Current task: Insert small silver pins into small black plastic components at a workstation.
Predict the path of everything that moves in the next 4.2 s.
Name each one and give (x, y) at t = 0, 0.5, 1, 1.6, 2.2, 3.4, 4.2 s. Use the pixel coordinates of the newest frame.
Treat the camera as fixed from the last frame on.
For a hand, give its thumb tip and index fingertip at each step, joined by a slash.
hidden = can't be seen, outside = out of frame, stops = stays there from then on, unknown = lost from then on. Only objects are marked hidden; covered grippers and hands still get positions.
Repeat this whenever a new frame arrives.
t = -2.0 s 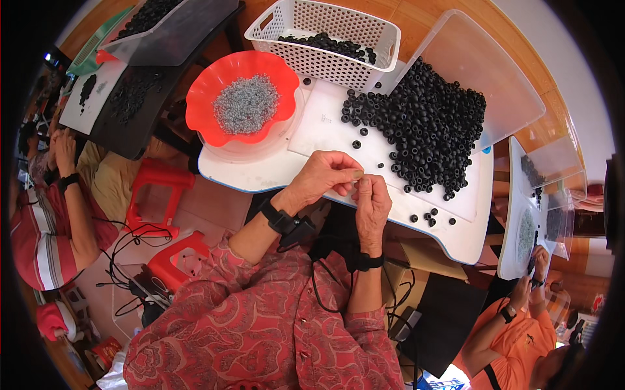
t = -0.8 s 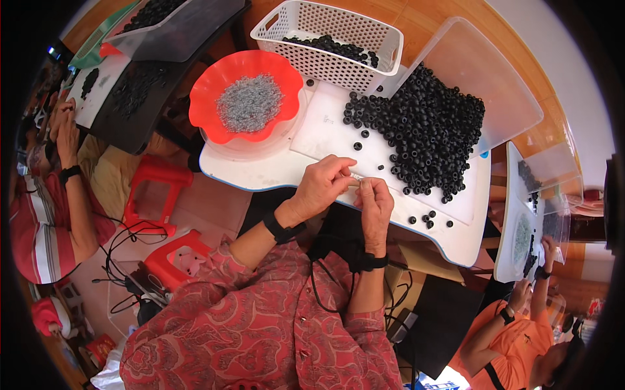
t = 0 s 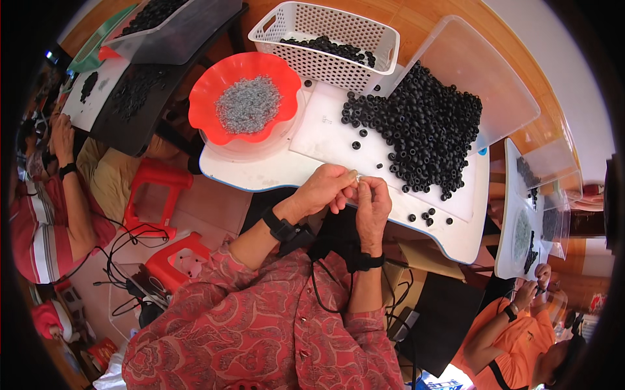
tangled bunch of silver pins: (356, 179) (357, 179) (346, 181) (306, 167) stops
left hand: (353, 171)/(353, 186) (356, 189)/(362, 174) (349, 176)/(349, 176) (296, 156)/(299, 148) (305, 165)/(310, 155) (305, 164)/(306, 158) (300, 165)/(306, 156)
right hand: (363, 183)/(361, 183) (365, 180)/(360, 184) (352, 180)/(350, 183) (345, 177)/(348, 174) (327, 169)/(328, 167) (342, 175)/(341, 170) (334, 179)/(335, 171)

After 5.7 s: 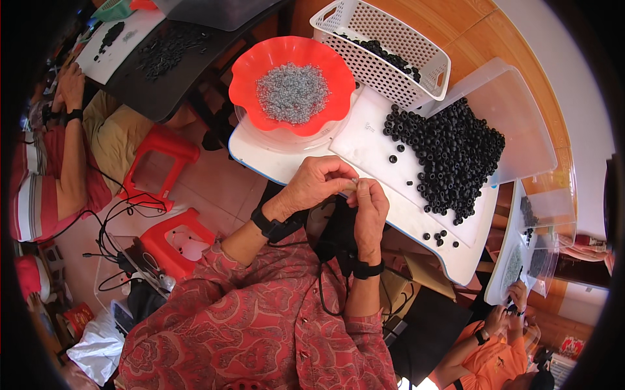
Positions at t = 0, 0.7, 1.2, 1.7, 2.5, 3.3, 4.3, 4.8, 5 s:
black plastic bead: (393, 159) (393, 159) (393, 159) (393, 159) (393, 159) hidden (369, 187) stops
small silver pin: hidden hidden hidden hidden (380, 179) (385, 183) (367, 192) stops
left hand: (351, 184)/(353, 178) (355, 153)/(362, 144) (362, 139)/(364, 126) (369, 140)/(364, 136) (380, 169)/(380, 168) (383, 171)/(382, 165) (365, 182)/(372, 180) (361, 178)/(373, 179) (362, 177)/(374, 178)
right hand: (363, 180)/(353, 185) (368, 180)/(363, 185) (356, 182)/(359, 177) (360, 183)/(363, 177) (383, 186)/(385, 183) (388, 192)/(392, 188) (371, 195)/(376, 195) (376, 191)/(374, 193) (377, 189)/(375, 191)

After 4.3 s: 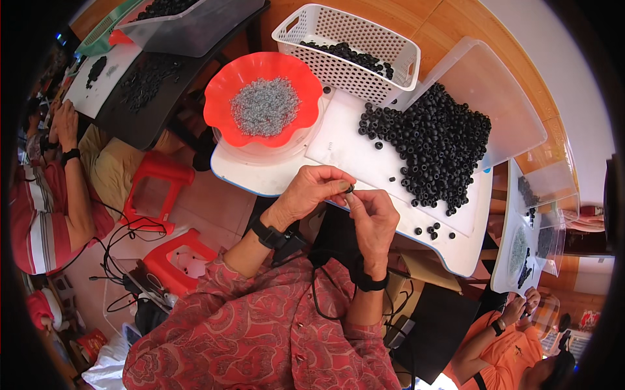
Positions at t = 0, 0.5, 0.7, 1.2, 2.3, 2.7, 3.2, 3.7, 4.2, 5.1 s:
small black plastic plunger: (392, 178) (392, 178) (392, 178) (392, 178) (372, 181) (364, 183) (360, 181) (354, 183) (354, 184) (358, 187)
right hand: (352, 196)/(357, 196) (355, 192)/(355, 193) (356, 189)/(355, 192) (354, 182)/(353, 185) (391, 184)/(400, 181) (363, 187)/(367, 179) (361, 186)/(363, 176) (355, 188)/(359, 182) (354, 187)/(359, 182) (359, 191)/(363, 188)

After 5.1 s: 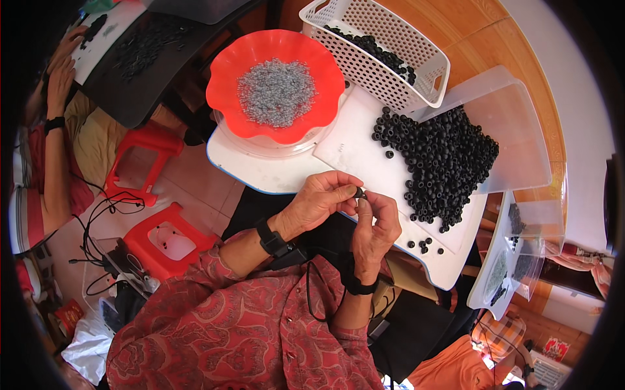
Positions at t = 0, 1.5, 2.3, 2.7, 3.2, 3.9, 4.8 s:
black plastic bead: (358, 192) hidden hidden hidden (350, 204) (349, 200) (357, 199)
left hand: (351, 187)/(361, 184) (358, 203)/(360, 197) (351, 197)/(358, 196) (347, 202)/(355, 200) (345, 200)/(359, 197) (343, 192)/(359, 193) (358, 206)/(364, 190)
right hand: (363, 200)/(368, 198) (359, 207)/(363, 205) (360, 197)/(363, 189) (335, 193)/(346, 182) (324, 197)/(354, 185) (333, 193)/(358, 179) (369, 203)/(366, 197)

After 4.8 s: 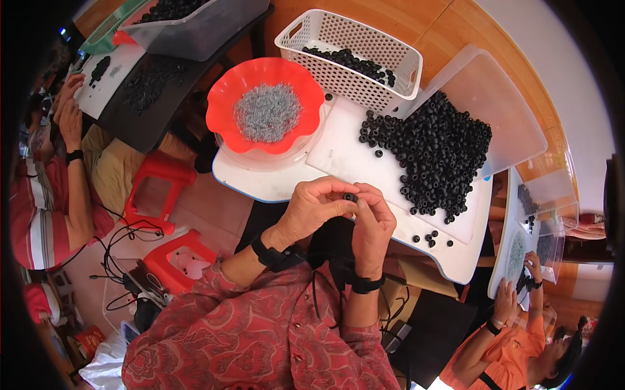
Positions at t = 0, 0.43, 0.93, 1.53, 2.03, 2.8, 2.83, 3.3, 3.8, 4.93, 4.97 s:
left hand: (351, 204)/(355, 189) (373, 140)/(374, 143) (367, 106)/(366, 111) (368, 147)/(376, 144) (372, 146)/(376, 146) (371, 170)/(368, 165) (371, 175)/(367, 170) (366, 187)/(363, 198) (369, 189)/(365, 201) (333, 154)/(334, 148) (338, 159)/(340, 154)
right hand: (361, 200)/(357, 195) (382, 196)/(381, 194) (376, 195)/(377, 192) (375, 196)/(378, 193) (375, 195)/(378, 192) (375, 196)/(381, 188) (375, 197)/(382, 187) (368, 198)/(380, 184) (369, 199)/(374, 191) stops

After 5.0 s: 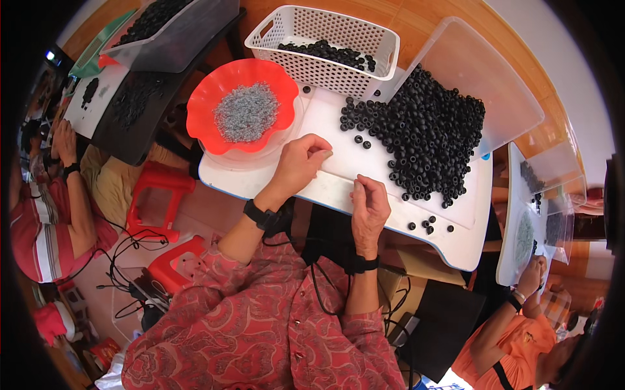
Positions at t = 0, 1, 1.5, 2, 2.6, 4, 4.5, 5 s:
black plastic bead: (366, 144) (364, 149) (363, 151) (337, 174) (334, 181) (325, 181) (324, 184) (328, 187)
small silver pin: hidden hidden hidden (351, 180) (340, 182) (332, 182) (332, 184) hidden
left hand: (321, 150)/(322, 144) (368, 150)/(366, 139) (360, 155)/(366, 147) (328, 170)/(340, 163) (328, 180)/(339, 172) (319, 180)/(333, 172) (321, 181)/(335, 175) (327, 185)/(340, 179)

